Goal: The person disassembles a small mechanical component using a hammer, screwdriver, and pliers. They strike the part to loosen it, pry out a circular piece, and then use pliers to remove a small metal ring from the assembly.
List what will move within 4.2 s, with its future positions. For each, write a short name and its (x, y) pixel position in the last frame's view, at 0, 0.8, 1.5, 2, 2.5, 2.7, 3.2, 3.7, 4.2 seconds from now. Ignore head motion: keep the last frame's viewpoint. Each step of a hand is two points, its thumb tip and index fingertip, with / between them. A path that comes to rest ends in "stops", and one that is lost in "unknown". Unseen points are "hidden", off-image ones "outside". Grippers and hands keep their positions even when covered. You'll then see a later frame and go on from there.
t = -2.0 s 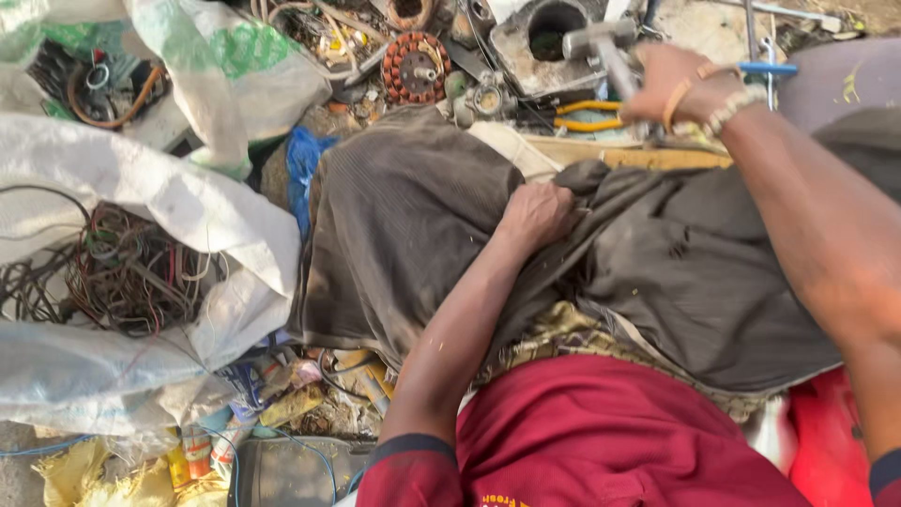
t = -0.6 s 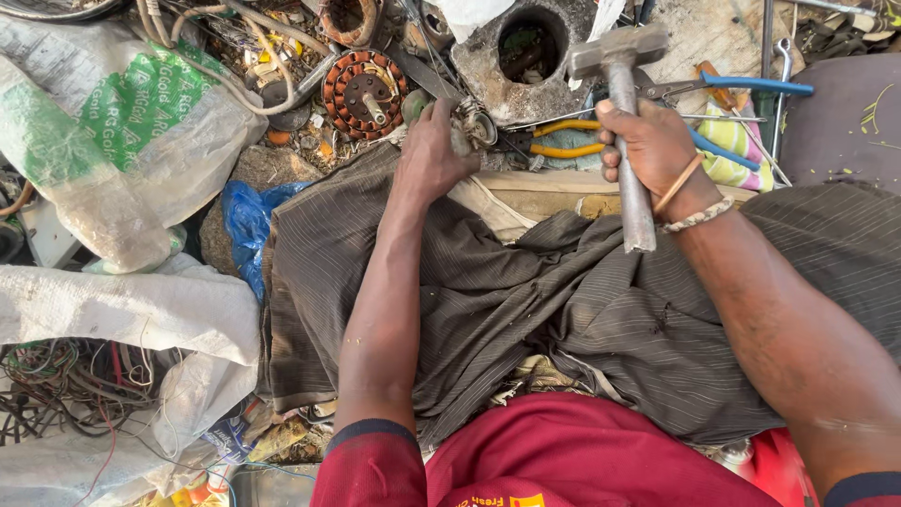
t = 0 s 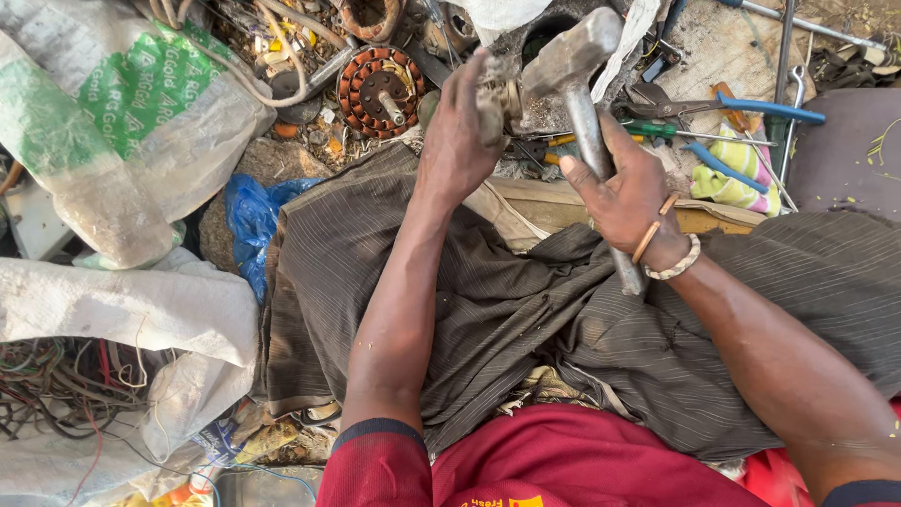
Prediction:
metal hammer: (586, 124) (592, 125) (600, 119) (614, 116) (598, 125) (558, 131) (586, 113) (594, 200) (587, 209)
small metal carburetor: (496, 99) (493, 114) (496, 111) (495, 112) (494, 115) (491, 118) (486, 115) (461, 92) (452, 82)
left hand: (501, 135)/(479, 56) (508, 146)/(475, 84) (515, 142)/(480, 86) (509, 146)/(475, 82) (507, 147)/(475, 83) (507, 144)/(475, 82) (502, 143)/(466, 77) (497, 107)/(439, 73) (499, 91)/(437, 64)
right hand: (563, 160)/(591, 106) (582, 157)/(616, 97) (574, 166)/(608, 114) (583, 160)/(622, 101) (571, 163)/(587, 120) (558, 158)/(580, 107) (570, 139)/(593, 103) (586, 191)/(573, 186) (571, 87)/(582, 80)

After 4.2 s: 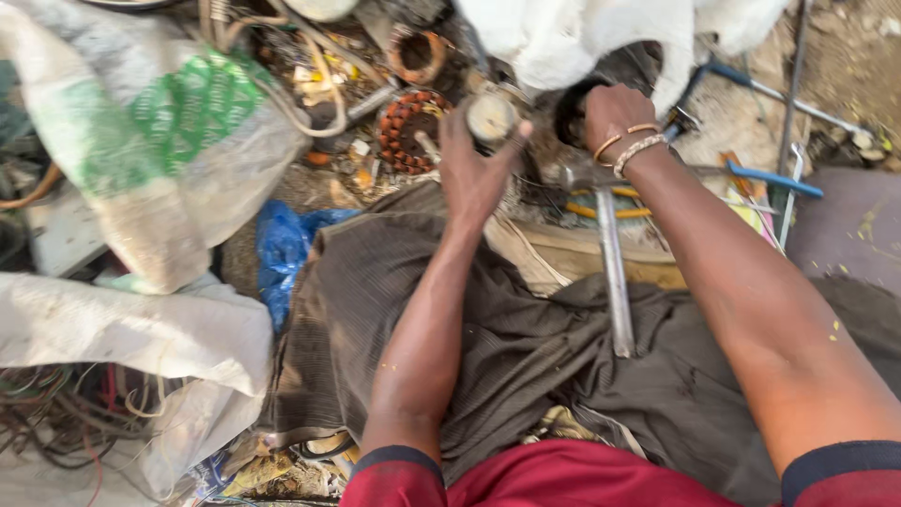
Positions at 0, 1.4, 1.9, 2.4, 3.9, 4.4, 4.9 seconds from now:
small metal carburetor: (491, 118) hidden (532, 111) (566, 142) (499, 125) (494, 132) (492, 121)
green-handled screwdriver: (695, 192) (695, 192) (695, 192) (695, 192) (695, 192) (722, 192) (853, 197)
left hand: (533, 129)/(472, 100) (531, 128)/(478, 87) (551, 128)/(514, 83) (544, 155)/(544, 115) (489, 128)/(490, 115) (471, 112)/(489, 99) (472, 105)/(484, 91)
right hand: (589, 130)/(598, 125) (338, 114)/(334, 60) (618, 190)/(629, 171) (579, 192)/(604, 129) (604, 170)/(627, 126) (671, 175)/(671, 156) (813, 185)/(845, 171)

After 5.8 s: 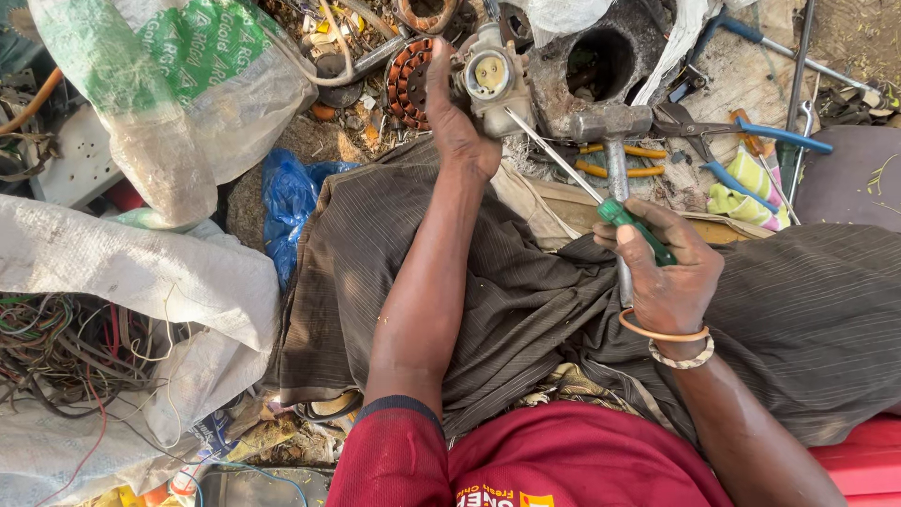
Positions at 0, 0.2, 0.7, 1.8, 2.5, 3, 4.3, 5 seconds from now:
small metal carburetor: (493, 82) (480, 89) (468, 86) (476, 77) (527, 91) (541, 98) (539, 101) (548, 108)
green-handled screwdriver: (591, 192) (571, 208) (550, 212) (541, 194) (541, 219) (538, 228) (556, 227) (551, 232)
left hand: (443, 59)/(478, 42) (436, 59)/(467, 47) (416, 69)/(445, 39) (436, 61)/(442, 38) (484, 73)/(493, 48) (501, 78)/(512, 51) (490, 81)/(515, 61) (509, 85)/(521, 64)
right hand: (620, 230)/(626, 204) (587, 246)/(593, 219) (554, 250)/(566, 217) (558, 223)/(566, 190) (549, 214)/(535, 218) (540, 219)/(534, 214) (541, 211)/(541, 199) (539, 215)/(542, 209)

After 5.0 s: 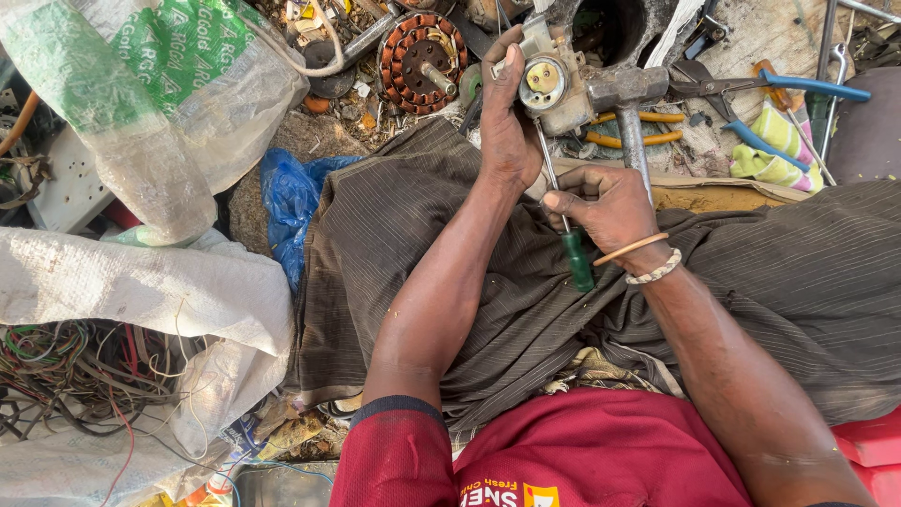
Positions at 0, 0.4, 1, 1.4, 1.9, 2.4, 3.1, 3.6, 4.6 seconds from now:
small metal carburetor: (550, 80) (552, 79) (556, 84) (547, 83) (553, 71) (555, 82) (558, 98) (581, 84) (502, 69)
green-handled screwdriver: (562, 211) (560, 211) (560, 213) (572, 217) (587, 155) (594, 194) (605, 249) (596, 230) (580, 192)
left hand: (507, 59)/(518, 34) (512, 60)/(519, 36) (511, 62)/(518, 39) (502, 61)/(515, 41) (513, 61)/(516, 40) (498, 57)/(500, 42) (507, 58)/(550, 25) (535, 40)/(551, 30) (452, 32)/(487, 13)
right hand: (547, 196)/(551, 189) (550, 202)/(552, 196) (546, 195)/(542, 193) (546, 192)/(551, 191) (551, 131)/(556, 108) (331, 148)/(339, 71) (547, 156)/(566, 122) (576, 138)/(625, 69) (581, 265)/(591, 212)

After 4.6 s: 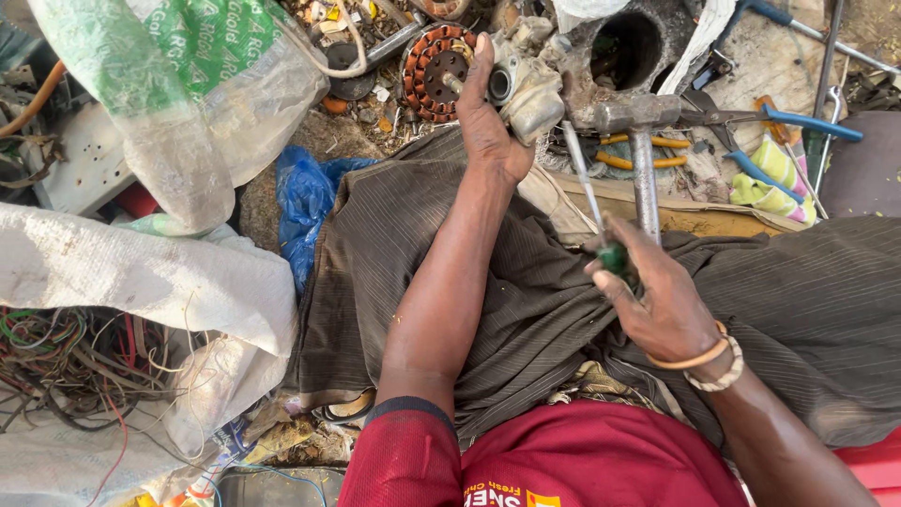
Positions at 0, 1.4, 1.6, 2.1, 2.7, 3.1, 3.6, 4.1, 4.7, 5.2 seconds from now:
small metal carburetor: (521, 85) (519, 84) (518, 81) (506, 85) (445, 45) (502, 97) (490, 154) (474, 126) (488, 127) (532, 154)
green-handled screwdriver: (593, 204) (573, 218) (569, 222) (568, 224) (531, 181) (577, 218) (561, 266) (570, 240) (580, 235) (575, 269)
left hand: (477, 47)/(509, 31) (476, 63)/(502, 43) (479, 59)/(507, 42) (462, 59)/(488, 36) (401, 44)/(430, 18) (464, 82)/(478, 62) (448, 145)/(470, 125) (433, 131)/(449, 110) (450, 122)/(459, 103) (500, 138)/(502, 112)
right hand: (591, 275)/(602, 225) (600, 249)/(583, 228) (600, 237)/(566, 233) (594, 241)/(591, 219) (565, 220)/(564, 192) (611, 245)/(595, 224) (589, 290)/(568, 272) (590, 269)/(580, 240) (608, 249)/(591, 245) (573, 273)/(568, 275)

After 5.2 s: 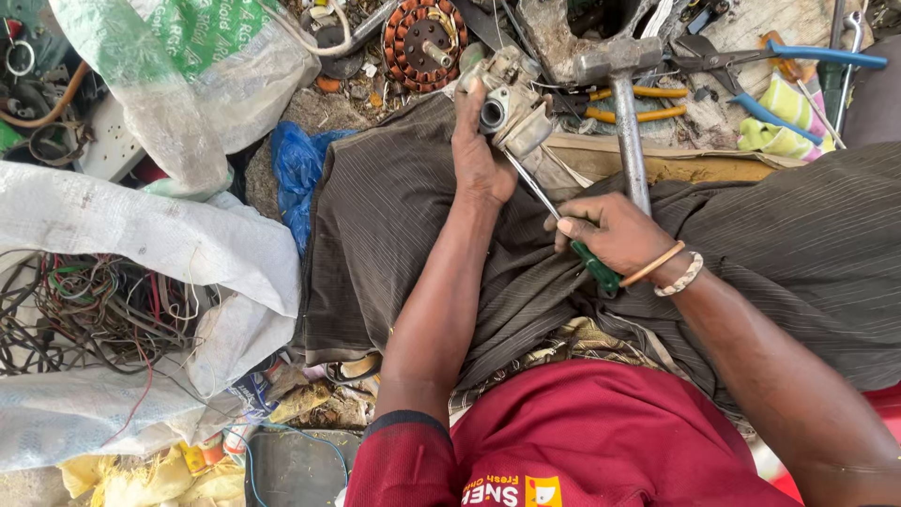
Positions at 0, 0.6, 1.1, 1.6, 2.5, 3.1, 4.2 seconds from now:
small metal carburetor: (510, 106) (519, 109) (518, 115) (519, 113) (526, 110) (547, 128) (533, 87)
green-handled screwdriver: (560, 223) (562, 216) (566, 222) (572, 230) (575, 214) (582, 167) hidden
left hand: (474, 90)/(479, 66) (489, 98)/(491, 69) (487, 96)/(489, 67) (487, 95)/(489, 70) (494, 98)/(504, 82) (533, 110)/(529, 97) (532, 92)/(509, 61)
right hand: (558, 226)/(556, 230) (556, 226)/(564, 219) (550, 218)/(560, 218) (548, 217)/(548, 209) (547, 206)/(558, 192) (556, 172)/(570, 158) (538, 168)/(580, 82)

